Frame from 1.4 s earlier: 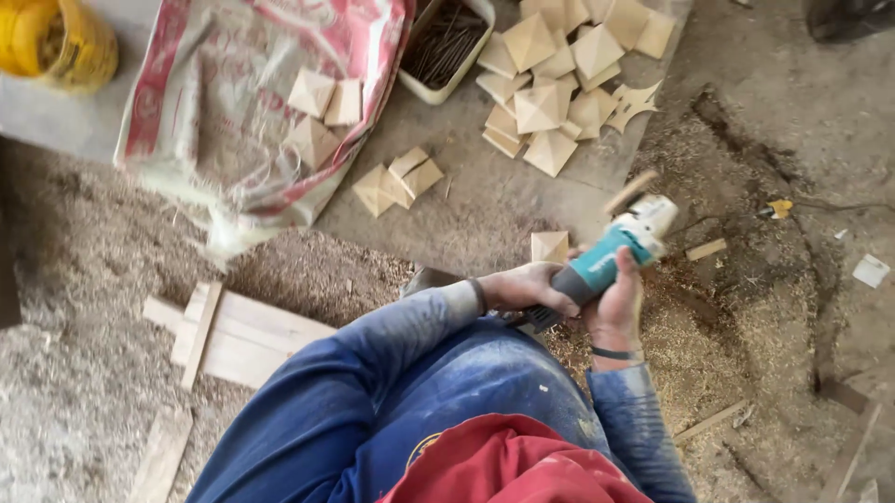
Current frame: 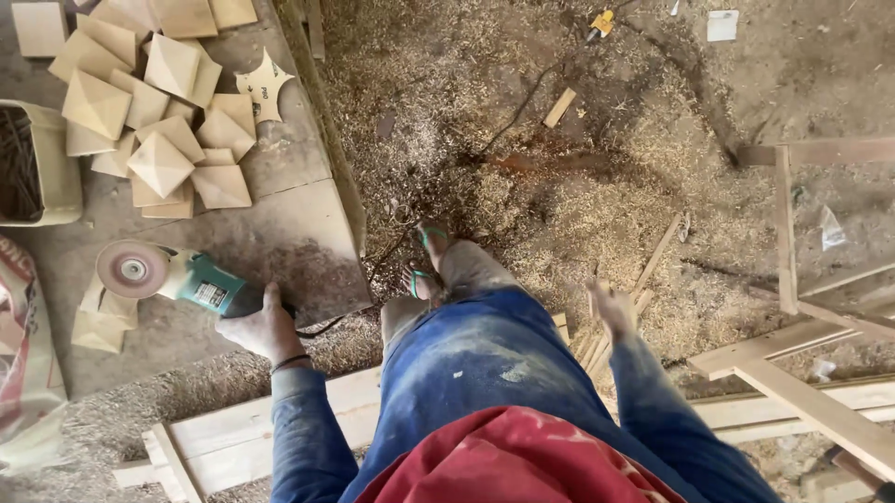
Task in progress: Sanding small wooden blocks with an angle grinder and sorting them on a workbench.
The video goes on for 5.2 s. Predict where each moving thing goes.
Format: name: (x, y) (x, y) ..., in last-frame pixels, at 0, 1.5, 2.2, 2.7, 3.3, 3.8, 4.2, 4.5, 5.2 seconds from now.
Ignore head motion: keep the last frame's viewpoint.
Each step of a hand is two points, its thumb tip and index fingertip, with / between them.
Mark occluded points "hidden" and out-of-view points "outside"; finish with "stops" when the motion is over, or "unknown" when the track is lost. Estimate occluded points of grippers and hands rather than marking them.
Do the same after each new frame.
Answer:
teal angle grinder: (189, 279) (223, 284) (201, 275) stops
wooden pyramid block: (597, 296) outside outside outside stops
square wooden block: (39, 28) (39, 28) (39, 28) (39, 28) outside outside stops
square wooden block: hidden hidden hidden hidden hidden (88, 37) (88, 37) (88, 37) (111, 49)
wooden pyramid block: hidden (130, 116) (130, 116) (130, 116) (130, 54) (123, 102) (153, 98) (152, 105) (155, 91)
left hand: (272, 286)/(219, 309) (285, 283)/(257, 316) (293, 213)/(280, 253) (147, 82)/(93, 117) (123, 33)/(39, 40) (80, 66)/(24, 89) (132, 79)/(69, 84) (131, 80)/(64, 93) (153, 78)/(75, 81)
right hand: (588, 280)/(603, 297) outside outside outside outside (159, 8)/outside outside (130, 22)/outside (125, 43)/(127, 51)

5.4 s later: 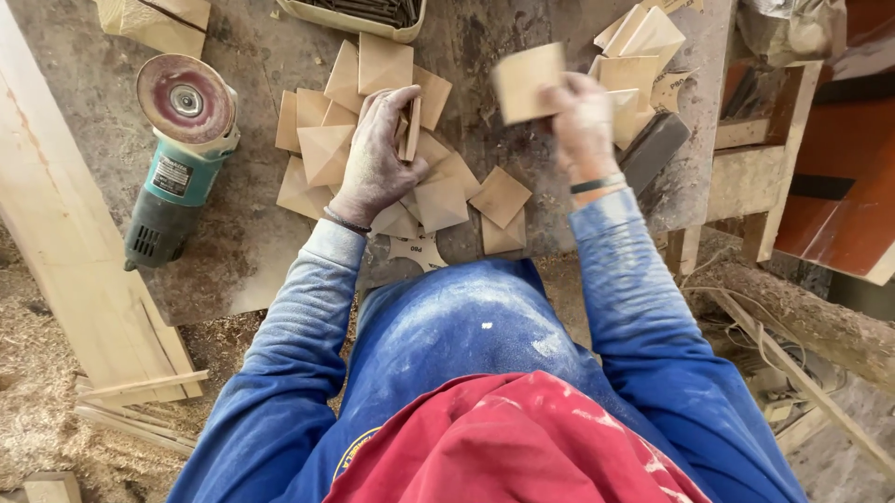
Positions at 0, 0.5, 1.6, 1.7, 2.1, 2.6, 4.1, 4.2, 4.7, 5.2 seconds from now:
square wooden block: (530, 84) (541, 36) stops
square wooden block: (499, 196) hidden (494, 194) (496, 178) (488, 151) (563, 158) hidden hidden hidden hidden
wooden pyramid block: (503, 233) (503, 233) (503, 233) (503, 233) (503, 233) (500, 234) (553, 171) hidden hidden hidden
wooden pyramid block: (411, 129) (413, 122) (393, 119) (382, 118) (337, 154) (343, 190) (326, 154) (326, 154) hidden hidden
wooden pyramid block: (442, 203) (440, 198) (588, 57) stops
wooden pyramid block: hidden hidden hidden hidden hidden hidden (461, 217) (515, 172) (583, 146) (583, 146)
left hand: (412, 155)/(414, 90) (420, 148)/(417, 87) (397, 140)/(397, 77) (388, 145)/(383, 79) (340, 175)/(320, 104) (282, 186)/(318, 140) (445, 214)/(428, 155) (437, 215)/(417, 156) (379, 128)/(339, 61) (370, 108)/(338, 69)
right hand: (545, 89)/(548, 75) (445, 226)/(443, 150) (490, 220)/(510, 156) (487, 210)/(509, 142) (490, 185)/(508, 120) (497, 263)/(489, 200) (479, 219)/(468, 183) (533, 180)/(526, 151) (419, 129)/(399, 50) (424, 82)/(416, 48)

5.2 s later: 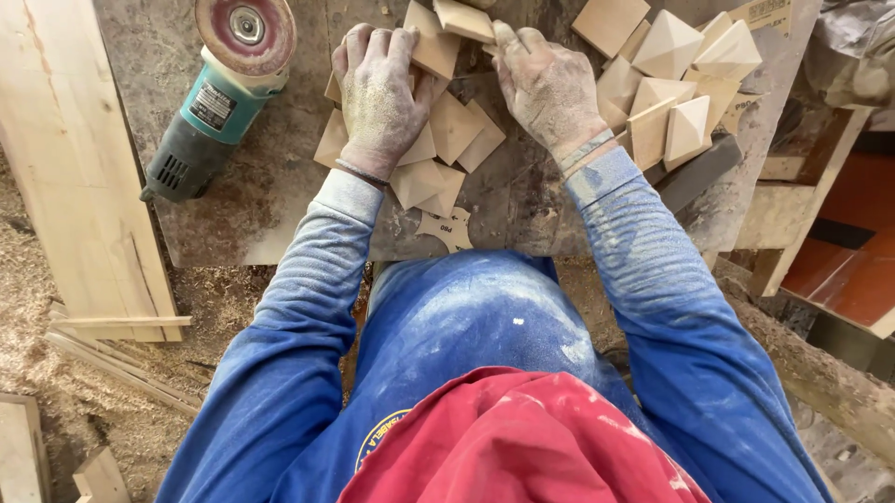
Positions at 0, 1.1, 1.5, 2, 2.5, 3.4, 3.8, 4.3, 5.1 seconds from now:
wooden pyramid block: (464, 20) (702, 22) stops
wooden pyramid block: (453, 127) (477, 128) (617, 55) (617, 55) hidden hidden hidden hidden hidden
wooden pyramid block: hidden (428, 53) (428, 53) (421, 66) (558, 60) (558, 60) (558, 60) hidden hidden
wooden pyramid block: hidden (409, 145) (409, 145) (409, 145) (402, 144) (554, 131) (554, 131) hidden hidden
wooden pyramid block: hidden hidden (374, 137) (372, 152) (329, 155) (357, 149) (306, 166) (316, 177) (329, 163)
wooden pyramid block: hidden (443, 193) (443, 193) (443, 193) (441, 188) (437, 180) (368, 154) (520, 98) hidden
wooden pyramid block: hidden (365, 58) (365, 58) (365, 58) (365, 58) (365, 58) (365, 58) (365, 58) (499, 87)
left hand: (431, 72)/(409, 23) (397, 96)/(373, 70) (408, 154)/(356, 88) (412, 167)/(354, 110) (356, 164)/(319, 117) (380, 152)/(335, 114) (337, 167)/(278, 142) (336, 177)/(278, 153) (351, 166)/(298, 140)
right hand: (497, 55)/(498, 16) (472, 146)/(508, 112) (511, 94)/(569, 27) (407, 92)/(443, 58) (418, 224)/(392, 123) (444, 207)/(447, 136) (383, 191)/(371, 107) (486, 145)/(518, 55) (498, 119)/(496, 65)

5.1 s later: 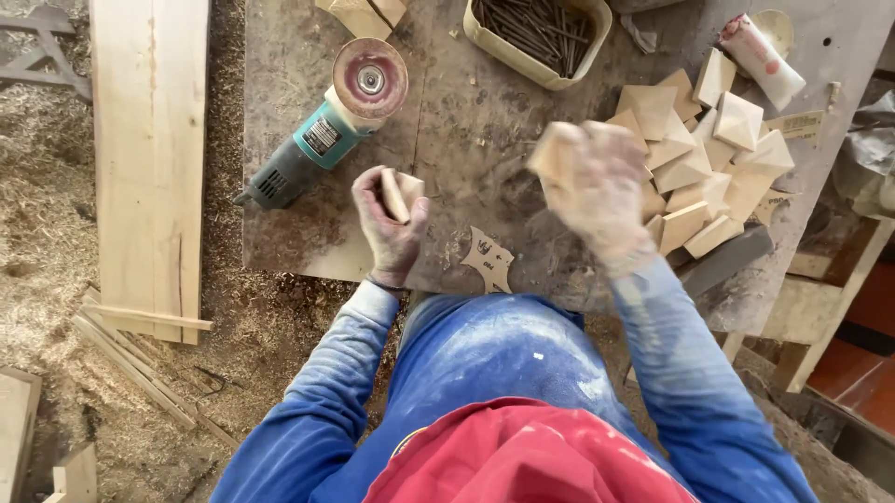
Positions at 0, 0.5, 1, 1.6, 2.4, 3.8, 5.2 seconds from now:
wooden pyramid block: (396, 196) (589, 165) (563, 146) stops
wooden pyramid block: (557, 154) (617, 182) stops
wooden pyramid block: hidden hidden outside outside (496, 11) outside outside
left hand: (419, 200)/(381, 172) (614, 225)/(607, 114) (510, 174)/(500, 115) outside (492, 77)/outside outside outside
right hand: (552, 179)/(559, 135) (611, 275)/(662, 254) (586, 288)/(625, 267) (570, 280)/(596, 260) (580, 283)/(605, 264) (581, 274)/(605, 262) (583, 282)/(607, 271)

